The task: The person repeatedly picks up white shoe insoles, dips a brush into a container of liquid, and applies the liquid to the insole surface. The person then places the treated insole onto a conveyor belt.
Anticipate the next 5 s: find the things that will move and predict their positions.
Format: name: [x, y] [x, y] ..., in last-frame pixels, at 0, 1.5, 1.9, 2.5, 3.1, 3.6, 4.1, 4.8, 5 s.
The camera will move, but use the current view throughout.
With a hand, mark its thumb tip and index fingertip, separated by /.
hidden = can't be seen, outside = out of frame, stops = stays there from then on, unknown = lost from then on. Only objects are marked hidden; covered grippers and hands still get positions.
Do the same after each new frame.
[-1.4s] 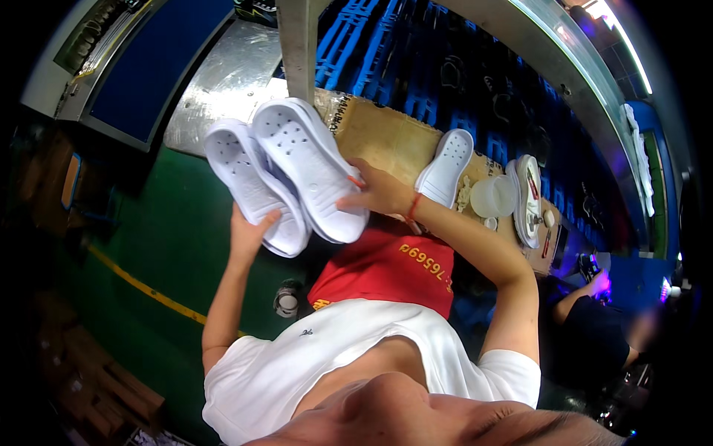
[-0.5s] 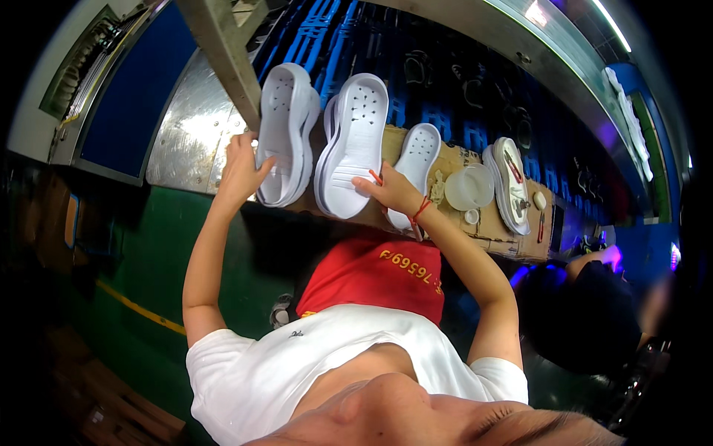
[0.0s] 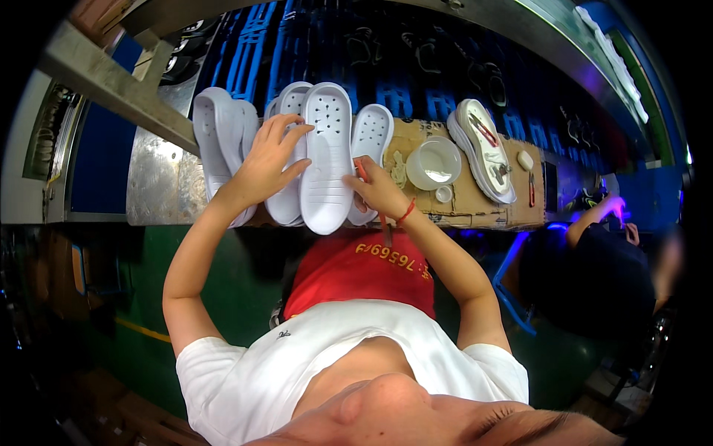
orange-handled brush: [361, 171] [472, 154] [466, 167] [433, 137] [460, 149] [451, 159] [370, 161] [432, 196] [414, 216]
white shoe sole: [286, 162] [319, 129] [319, 156] [365, 201] [378, 176] [330, 163] [323, 187] [350, 193] [377, 182]
white shoe sole: [326, 158] [347, 123] stops
left hand: [302, 163]/[313, 128] [302, 142]/[305, 131] [287, 168]/[329, 163] [334, 191]/[375, 209] [350, 183]/[379, 183] [360, 200]/[348, 144] [370, 199]/[355, 150] [378, 215]/[369, 162] [396, 217]/[397, 152]
right hand: [344, 179]/[348, 172] [478, 150]/[469, 151] [480, 161]/[471, 164] [429, 142]/[419, 135] [464, 151]/[457, 146] [452, 163]/[447, 158] [373, 168]/[362, 158] [444, 191]/[429, 192] [423, 214]/[411, 209]

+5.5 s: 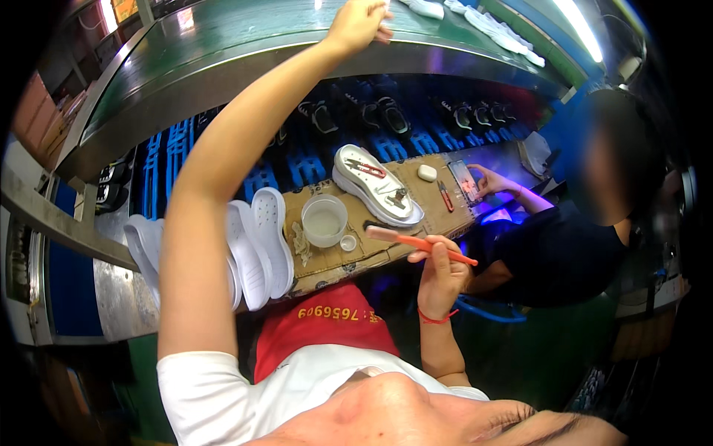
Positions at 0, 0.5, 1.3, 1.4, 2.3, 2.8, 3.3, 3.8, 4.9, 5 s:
orange-handled brush: [421, 244] [360, 220] [354, 205] [358, 207] [305, 175] [326, 249] [337, 227] [251, 216] [463, 218] [460, 222]
white shoe sole: [143, 251] [158, 275] [201, 236] [215, 246] [274, 268] [262, 235] [232, 268] [229, 260] [463, 28] [463, 28]
left hand: [381, 9]/[387, 8] [162, 250]/[164, 246] [191, 261]/[189, 235] [206, 279]/[210, 244] [250, 276]/[290, 271] [257, 258]/[264, 231] [273, 273]/[250, 230] [271, 262]/[243, 222] [429, 31]/[433, 36] [440, 42]/[442, 47]
right hand: [439, 245]/[428, 235] [371, 215]/[363, 214] [356, 197]/[352, 201] [363, 197]/[357, 202] [305, 186]/[299, 182] [329, 246]/[324, 248] [342, 221]/[336, 223] [251, 222]/[245, 218] [488, 232]/[477, 216] [481, 233]/[471, 218]

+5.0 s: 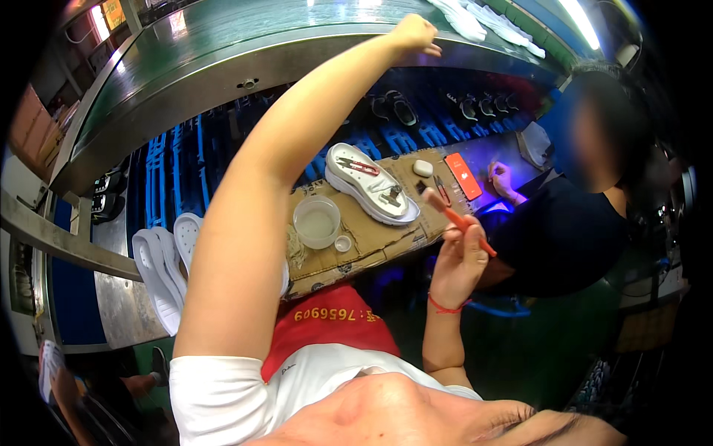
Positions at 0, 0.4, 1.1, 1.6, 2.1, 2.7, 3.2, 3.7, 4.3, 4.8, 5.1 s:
orange-handled brush: [457, 220] [391, 235] [352, 200] [357, 206] [273, 211] [326, 215] [328, 220] [238, 222] [314, 249] [450, 227] [392, 237]
white shoe sole: [233, 272] [233, 272] [250, 233] [228, 252] [271, 273] [266, 240] [223, 263] [222, 261] [240, 264] hidden hidden
left hand: [430, 31]/[433, 36] [260, 172]/[276, 160] [227, 219]/[231, 205] [216, 265]/[239, 250] [246, 269]/[285, 272] [248, 257]/[275, 243] [259, 278]/[236, 236] [266, 268]/[232, 230] [278, 277]/[247, 232] [380, 2]/outside [256, 122]/[269, 95]
right hand: [480, 231]/[468, 215] [406, 232]/[394, 226] [352, 196]/[348, 196] [364, 196]/[355, 202] [272, 220]/[265, 216] [331, 215]/[324, 214] [328, 220]/[324, 217] [243, 225]/[236, 222] [316, 242]/[308, 246] [476, 233]/[460, 221] [409, 234]/[396, 230]

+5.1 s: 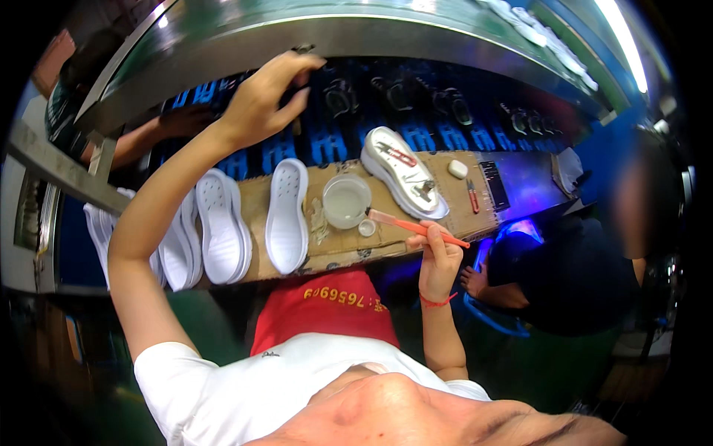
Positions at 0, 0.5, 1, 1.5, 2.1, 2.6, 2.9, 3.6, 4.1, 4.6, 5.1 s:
orange-handled brush: [418, 229] [383, 201] [379, 183] [375, 185] [338, 140] [349, 230] [358, 200] [347, 175] [341, 232] [423, 230] [387, 209]
white shoe sole: [222, 226] [219, 229] [246, 200] [264, 230] [289, 238] [262, 198] [237, 229] [242, 227] [283, 204] hidden hidden
left hand: [299, 88]/[319, 63] [201, 221]/[232, 210] [220, 231]/[215, 188] [237, 246]/[269, 228] [254, 240]/[300, 241] [261, 228]/[275, 204] [274, 247]/[255, 202] [283, 244]/[258, 201] [310, 227]/[314, 175] [339, 6]/outside [170, 215]/[180, 208]
right hand: [435, 229]/[422, 222] [390, 193]/[382, 193] [380, 179]/[375, 180] [388, 176]/[375, 181] [335, 152]/[332, 147] [350, 223]/[342, 222] [358, 200]/[352, 201] [344, 180]/[340, 177] [372, 227]/[358, 220] [443, 232]/[430, 222] [400, 203]/[390, 200]

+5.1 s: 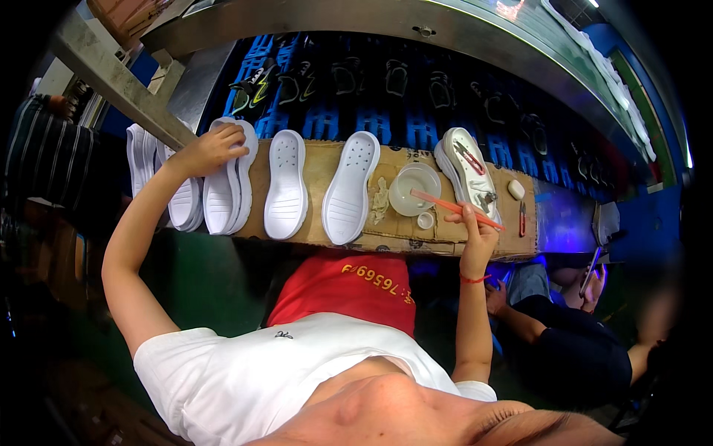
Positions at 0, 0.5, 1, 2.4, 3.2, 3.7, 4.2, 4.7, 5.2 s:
orange-handled brush: [455, 209] [450, 180] [452, 188] [430, 201] [363, 147] [409, 211] [560, 271] [471, 234] [452, 188]
white shoe sole: [226, 178] [256, 168] [320, 180] [321, 171] [304, 192] [330, 204] [598, 60] hidden hidden
left hand: [227, 154]/[240, 150] [229, 142]/[241, 136] [294, 212]/[319, 189] [330, 212]/[340, 170] [337, 212]/[318, 157] [351, 218]/[350, 166] [576, 40]/[579, 42] [270, 135]/[290, 132] [239, 161]/[245, 159]
right hand: [469, 207]/[458, 201] [454, 175]/[448, 176] [464, 181]/[452, 183] [428, 206]/[421, 199] [363, 156]/[353, 148] [416, 211]/[405, 207] [567, 294]/[565, 274] [485, 235]/[475, 227] [460, 184]/[452, 181]

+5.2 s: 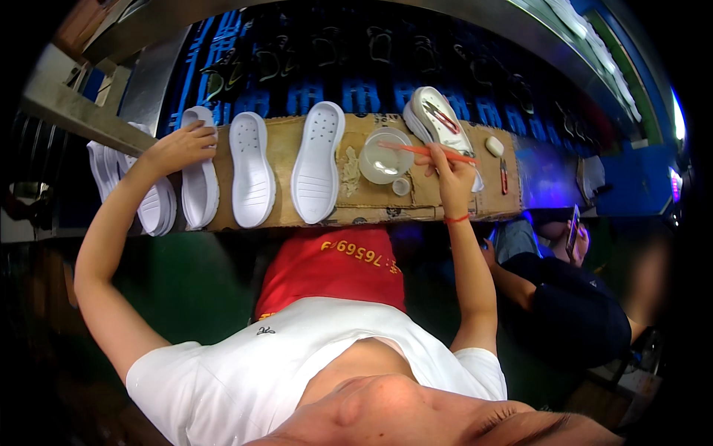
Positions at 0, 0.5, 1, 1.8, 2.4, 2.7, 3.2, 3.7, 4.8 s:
orange-handled brush: [426, 152] [421, 147] [409, 132] [400, 165] [402, 172] [327, 208] [402, 137] [362, 205] [429, 170]
white shoe sole: [199, 169] [272, 138] [321, 179] [333, 161] [293, 190] [281, 180] [289, 179] [362, 181] hidden
left hand: [201, 154]/[207, 150] [254, 169]/[247, 140] [283, 191]/[322, 197] [302, 182]/[328, 168] [322, 202]/[307, 145] [310, 205]/[294, 139] [318, 194]/[299, 143] [344, 196]/[351, 130] [297, 140]/[329, 144]
right hand: [433, 147]/[425, 145] [426, 140]/[419, 143] [423, 124]/[409, 128] [406, 165]/[398, 161] [406, 170]/[398, 167] [336, 204]/[325, 201] [401, 140]/[394, 135] [386, 196]/[370, 193] [440, 167]/[430, 163]

